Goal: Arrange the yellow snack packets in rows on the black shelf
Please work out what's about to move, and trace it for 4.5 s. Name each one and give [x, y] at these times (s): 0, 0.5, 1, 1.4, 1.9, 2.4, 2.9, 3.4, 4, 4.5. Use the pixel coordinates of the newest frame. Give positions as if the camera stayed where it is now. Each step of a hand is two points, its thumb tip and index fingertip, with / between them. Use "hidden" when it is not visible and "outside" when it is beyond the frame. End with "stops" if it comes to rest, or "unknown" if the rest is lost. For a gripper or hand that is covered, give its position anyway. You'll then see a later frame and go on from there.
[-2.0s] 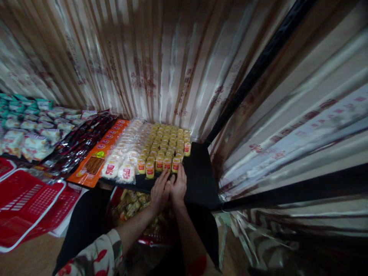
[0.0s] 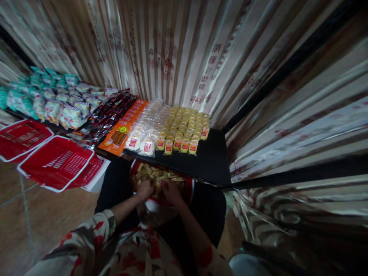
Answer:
yellow snack packet with red label: hidden hidden hidden [160, 183] [178, 179] [203, 163] [210, 143] [205, 138] stops
left hand: [151, 186]/[154, 183] [147, 184]/[147, 181] [149, 184]/[151, 178] [155, 187]/[161, 180] [171, 190]/[176, 180] [199, 177]/[203, 167] [212, 155]/[211, 149] [213, 147]/[209, 142] [210, 148]/[207, 142] [209, 153]/[210, 148]
right hand: [163, 185]/[160, 182] [152, 190]/[149, 181] unknown

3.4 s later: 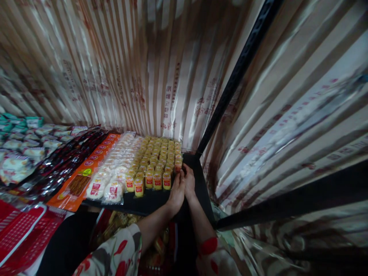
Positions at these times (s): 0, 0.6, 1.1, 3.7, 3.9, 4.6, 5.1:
yellow snack packet with red label: hidden hidden hidden hidden [128, 233] [136, 237] [147, 227]
left hand: [184, 178]/[181, 172] [182, 179]/[180, 171] [181, 187]/[181, 179] [125, 244]/[128, 238] [122, 253]/[126, 245] [119, 251]/[125, 239] [144, 230]/[147, 221]

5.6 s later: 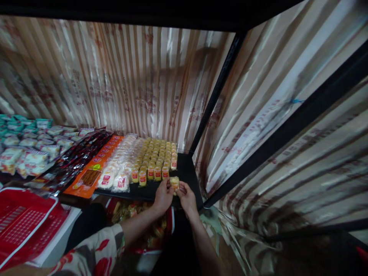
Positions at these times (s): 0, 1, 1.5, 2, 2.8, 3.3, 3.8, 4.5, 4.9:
yellow snack packet with red label: [174, 184] [174, 165] stops
yellow snack packet with red label: hidden hidden hidden hidden hidden [131, 211] [133, 217] [162, 197] [177, 178]
right hand: [176, 189]/[177, 183] [176, 170]/[177, 165] [177, 172]/[177, 164] [177, 175]/[179, 169] [138, 216]/[133, 216] [134, 215]/[130, 214] [135, 222]/[134, 213] [163, 202]/[165, 193] [178, 181]/[180, 175]

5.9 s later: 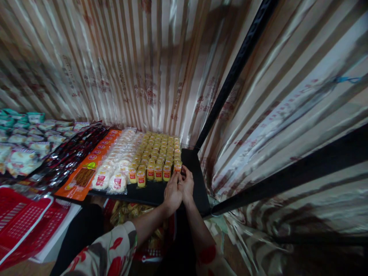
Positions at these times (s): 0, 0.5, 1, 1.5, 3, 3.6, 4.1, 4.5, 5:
yellow snack packet with red label: hidden hidden hidden hidden [127, 216] [151, 213] [172, 199] [180, 182] [191, 156]
left hand: [180, 184]/[179, 173] [179, 183]/[179, 174] [178, 191]/[179, 188] [139, 220]/[145, 218] [121, 224]/[127, 211] [144, 208]/[145, 205] [164, 192]/[164, 199] [181, 181]/[179, 176] [190, 159]/[193, 154]
right hand: [180, 174]/[182, 166] [179, 174]/[181, 167] [180, 186]/[182, 177] [143, 225]/[136, 218] [136, 226]/[136, 210] [158, 219]/[158, 205] [177, 198]/[176, 192] [185, 187]/[182, 184] [193, 161]/[195, 155]

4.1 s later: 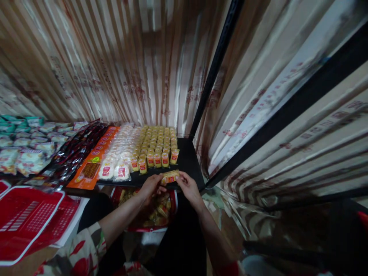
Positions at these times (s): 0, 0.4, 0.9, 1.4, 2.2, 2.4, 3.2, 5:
yellow snack packet with red label: [170, 177] [175, 164] [184, 143] [184, 136] [180, 134] stops
left hand: [164, 173]/[164, 179] [177, 163]/[175, 159] [185, 145]/[187, 140] [186, 141]/[187, 139] [182, 143]/[184, 136] [182, 142]/[183, 135] [186, 183]/[190, 172] [148, 204]/[153, 199]
right hand: [175, 177]/[174, 173] [181, 167]/[179, 167] [188, 146]/[189, 141] [185, 139]/[185, 138] [181, 136]/[180, 137] [181, 137]/[181, 137] [186, 163]/[187, 160] unknown

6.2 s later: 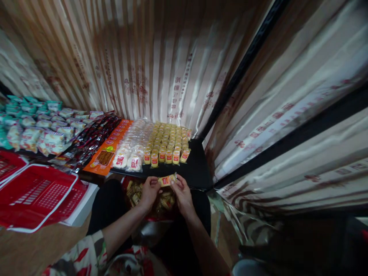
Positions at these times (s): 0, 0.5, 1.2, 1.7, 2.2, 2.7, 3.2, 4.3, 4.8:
yellow snack packet with red label: [185, 156] [185, 156] [185, 156] [185, 156] [185, 156] [186, 155] [188, 155] [196, 144] [191, 140]
yellow snack packet with red label: [167, 181] [190, 168] [199, 139] [194, 134] [192, 133] [192, 136] [192, 135] [192, 135] hidden
left hand: [160, 182]/[158, 180] [180, 175]/[180, 175] [194, 154]/[198, 147] [196, 147]/[197, 141] [195, 145]/[195, 139] [195, 153]/[198, 145] [185, 168]/[190, 160] [194, 161]/[193, 155] [193, 161]/[193, 154]
right hand: [173, 182]/[176, 176] [189, 173]/[190, 167] [201, 143]/[202, 138] [194, 140]/[194, 136] [192, 143]/[193, 136] [193, 141]/[194, 138] [198, 152]/[195, 152] [199, 144]/[199, 142] [193, 141]/[193, 139]

